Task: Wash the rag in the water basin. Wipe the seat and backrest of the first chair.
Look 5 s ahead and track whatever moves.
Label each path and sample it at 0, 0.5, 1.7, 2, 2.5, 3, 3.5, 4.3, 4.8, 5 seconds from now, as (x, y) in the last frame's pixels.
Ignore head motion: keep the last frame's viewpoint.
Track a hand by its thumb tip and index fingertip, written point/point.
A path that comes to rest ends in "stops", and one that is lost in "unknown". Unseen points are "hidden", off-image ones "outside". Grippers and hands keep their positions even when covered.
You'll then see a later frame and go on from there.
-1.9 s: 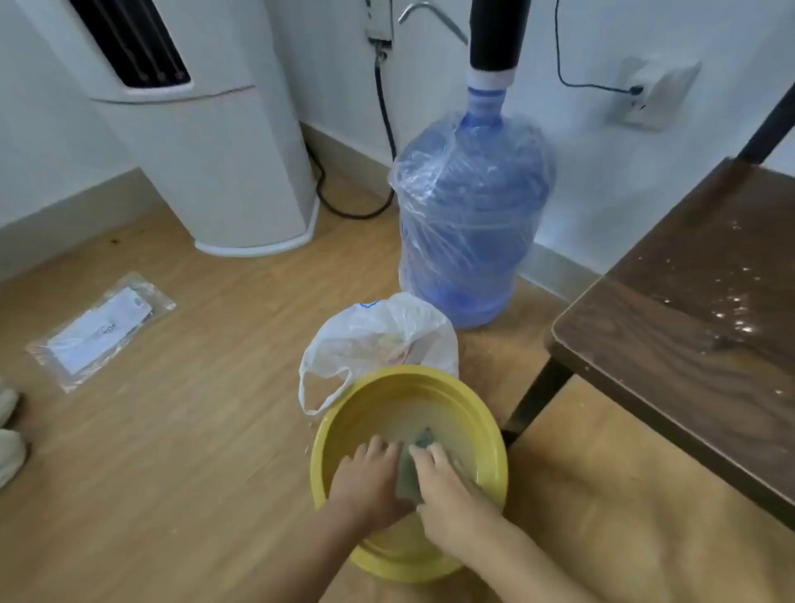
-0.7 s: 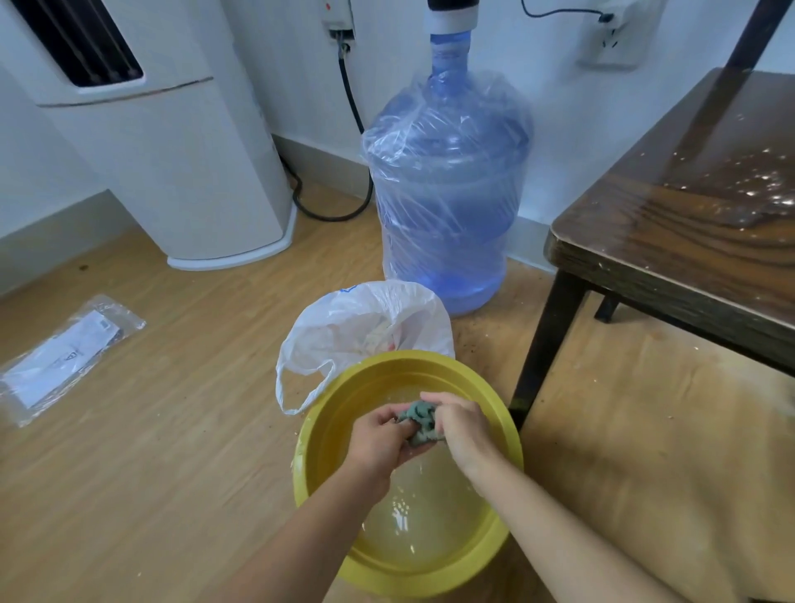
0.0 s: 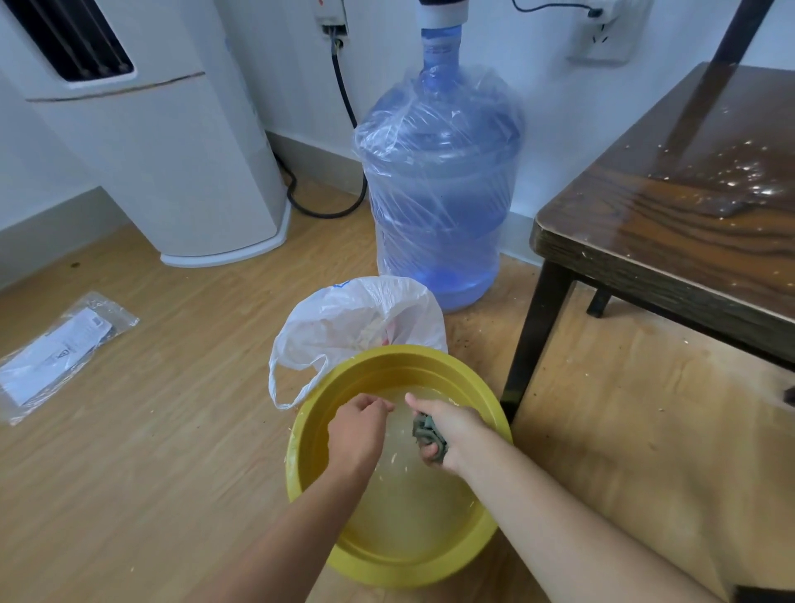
green rag: (429, 435) (437, 440) (570, 142) outside outside outside outside outside outside outside
left hand: (378, 407)/(395, 404) (402, 425)/(403, 427) (559, 124)/(539, 164) (617, 142)/(587, 177) (627, 135)/(592, 185) (615, 153)/(583, 190) (589, 139)/(566, 189) (623, 164)/(585, 199) (629, 170)/(585, 205) (566, 172)/(537, 211)
right hand: (399, 402)/(413, 414) (430, 417)/(433, 414) (582, 132)/(566, 115) outside outside outside outside outside outside outside

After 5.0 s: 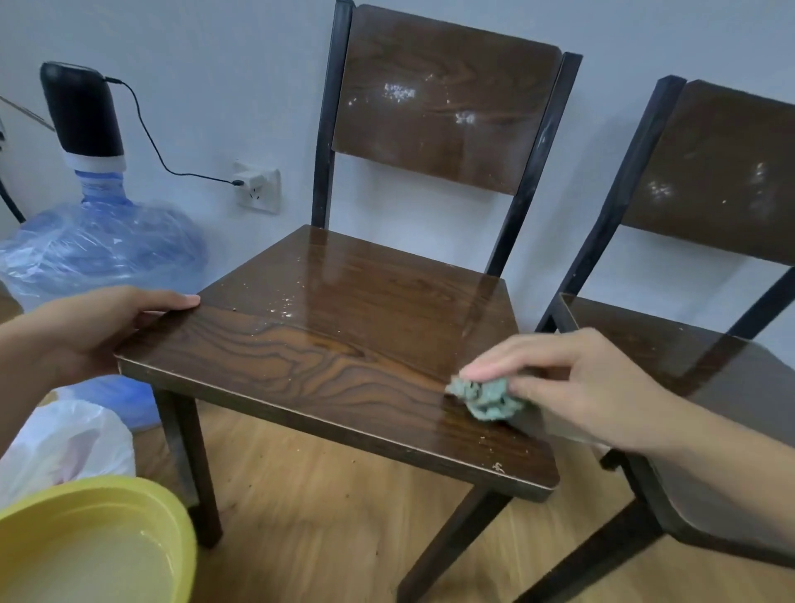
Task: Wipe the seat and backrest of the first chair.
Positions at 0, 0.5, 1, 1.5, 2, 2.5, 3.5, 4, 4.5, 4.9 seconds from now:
green rag: (488, 395) (481, 314) (522, 328) (489, 489) (398, 348) (347, 239) (390, 316) (399, 265) (160, 329) (150, 317)
left hand: (174, 304)/(181, 328) (203, 310)/(214, 329) (199, 303)/(208, 321) (199, 300)/(210, 323) (198, 303)/(222, 325) (198, 300)/(216, 318) (186, 290)/(205, 324) (181, 292)/(205, 319) (145, 285)/(180, 318) (145, 277)/(167, 312)
right hand: (501, 379)/(465, 370) (486, 307)/(461, 300) (533, 324)/(505, 318) (495, 467)/(479, 484) (408, 348)/(372, 344) (358, 232)/(342, 224) (402, 314)/(370, 305) (400, 261)/(398, 246) (163, 322)/(143, 311) (160, 301)/(134, 296)

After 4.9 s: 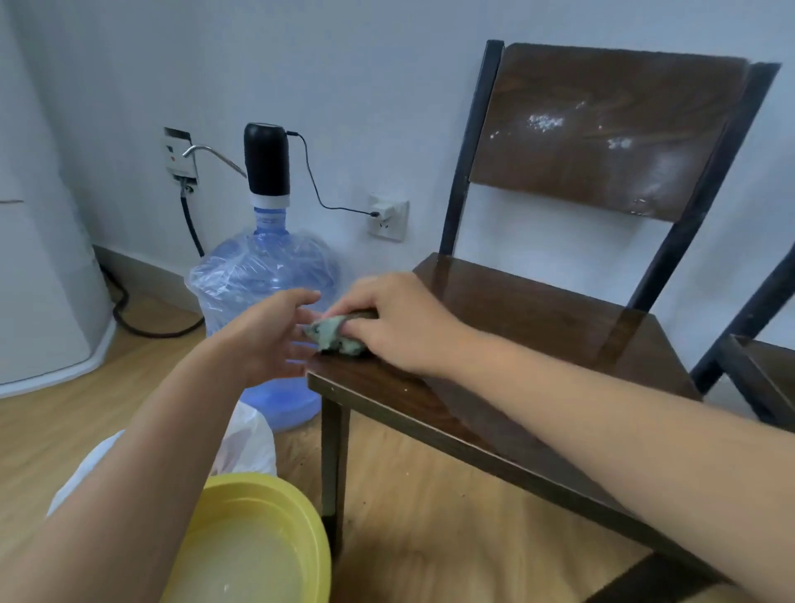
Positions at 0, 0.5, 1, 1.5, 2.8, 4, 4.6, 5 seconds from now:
green rag: (337, 334) (601, 308) (461, 448) (656, 395) (532, 511) (648, 274) (623, 94) (569, 180)
left hand: (321, 297)/(334, 329) (373, 300)/(373, 323) (376, 304)/(379, 320) (386, 294)/(369, 311) (334, 300)/(347, 322) (415, 224)/(401, 235) (474, 120)/(478, 151) (468, 145)/(478, 164)
right hand: (346, 321)/(325, 315) (612, 298)/(600, 292) (490, 436)/(454, 430) (677, 395)/(638, 381) (546, 473)/(502, 466) (675, 262)/(646, 250) (658, 103)/(643, 90) (602, 163)/(595, 175)

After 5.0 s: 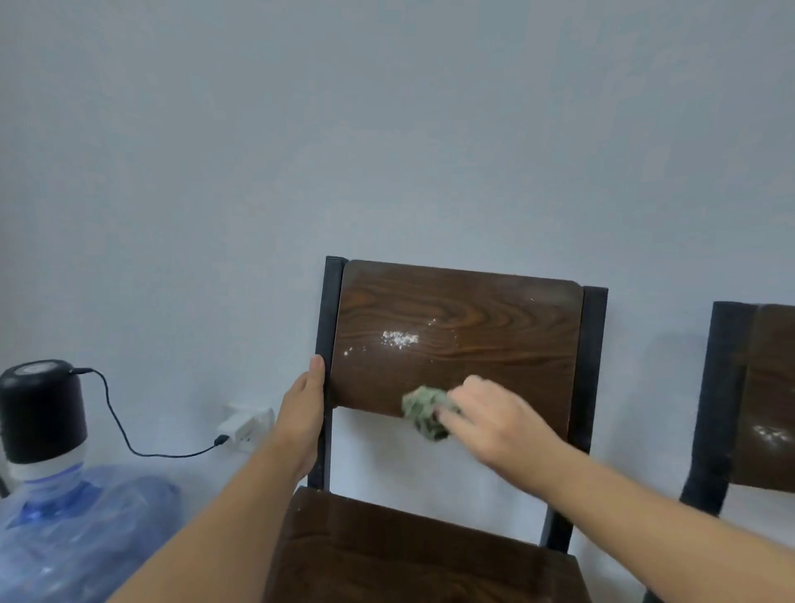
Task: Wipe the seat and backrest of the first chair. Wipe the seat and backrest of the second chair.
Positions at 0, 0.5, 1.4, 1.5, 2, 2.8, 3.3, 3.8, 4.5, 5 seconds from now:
green rag: (430, 412) (402, 299) (420, 359) (449, 400) (556, 455) outside outside hidden outside outside
left hand: (318, 359)/(337, 372) (317, 360)/(342, 377) (311, 359)/(338, 383) (313, 357)/(341, 382) (309, 366)/(326, 390) outside outside outside outside outside
right hand: (460, 393)/(457, 400) (433, 296)/(425, 296) (443, 349)/(437, 344) (475, 381)/(470, 371) (604, 475)/(574, 450) outside outside unknown

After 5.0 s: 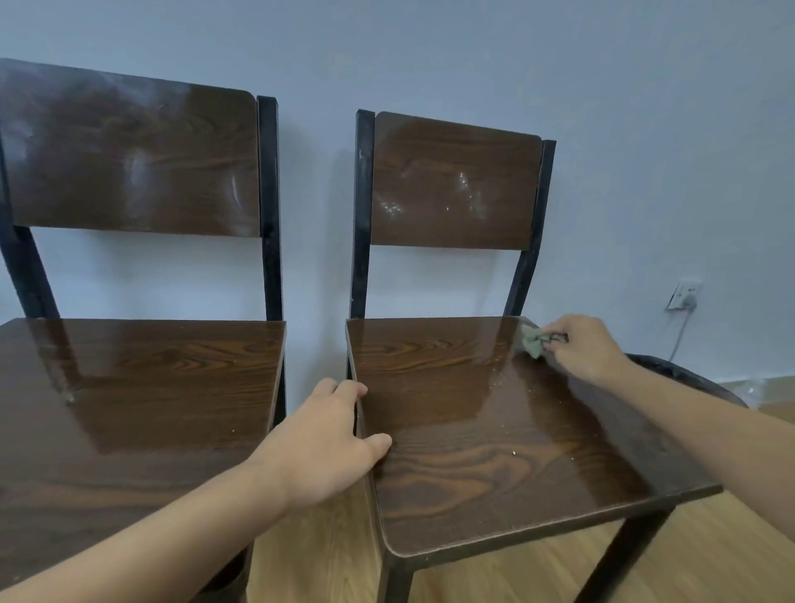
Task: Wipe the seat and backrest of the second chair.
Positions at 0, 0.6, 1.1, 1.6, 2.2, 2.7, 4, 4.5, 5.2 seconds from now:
green rag: (537, 339) (547, 432) (440, 493) (620, 449) (520, 330) (430, 410) hidden (526, 388) (388, 299)
left hand: (394, 426)/(372, 374) (387, 483)/(395, 426) (372, 511)/(399, 426) (351, 468)/(400, 400) (374, 391)/(395, 348) (377, 380)/(391, 343) (350, 333)/(368, 303) (357, 290)/(368, 266) (344, 275)/(350, 256)
right hand: (546, 341)/(532, 334) (571, 429)/(532, 417) (471, 519)/(444, 505) (663, 473)/(627, 460) (535, 334)/(528, 334) (464, 404)/(425, 389) unknown

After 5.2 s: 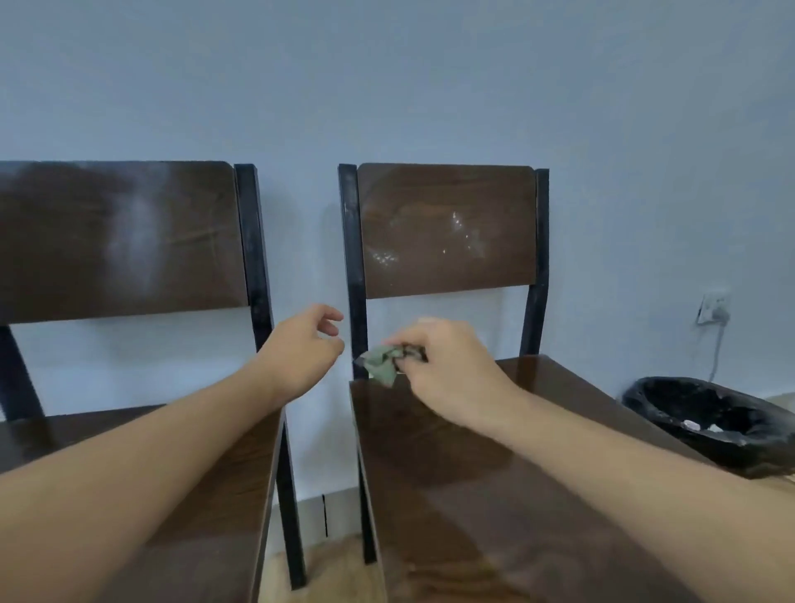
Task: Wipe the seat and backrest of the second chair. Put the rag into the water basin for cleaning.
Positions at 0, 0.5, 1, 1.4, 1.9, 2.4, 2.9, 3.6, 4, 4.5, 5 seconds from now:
green rag: (386, 362) (376, 284) (465, 210) (490, 193) (469, 224) (405, 244) (440, 161) (516, 246) (441, 272) (62, 417) hidden
left hand: (337, 337)/(343, 314) (354, 251)/(348, 252) (354, 252)/(341, 246) (356, 248)/(346, 247) (356, 250)/(347, 249) (355, 252)/(340, 248) (352, 252)/(345, 248) (354, 256)/(347, 252) (341, 277)/(341, 265) outside unknown
right hand: (410, 352)/(381, 347) (402, 272)/(394, 270) (485, 212)/(481, 215) (508, 203)/(504, 196) (483, 235)/(480, 230) (430, 236)/(425, 229) (454, 168)/(454, 161) (524, 256)/(523, 251) (455, 279)/(455, 275) (86, 390)/(84, 380) unknown

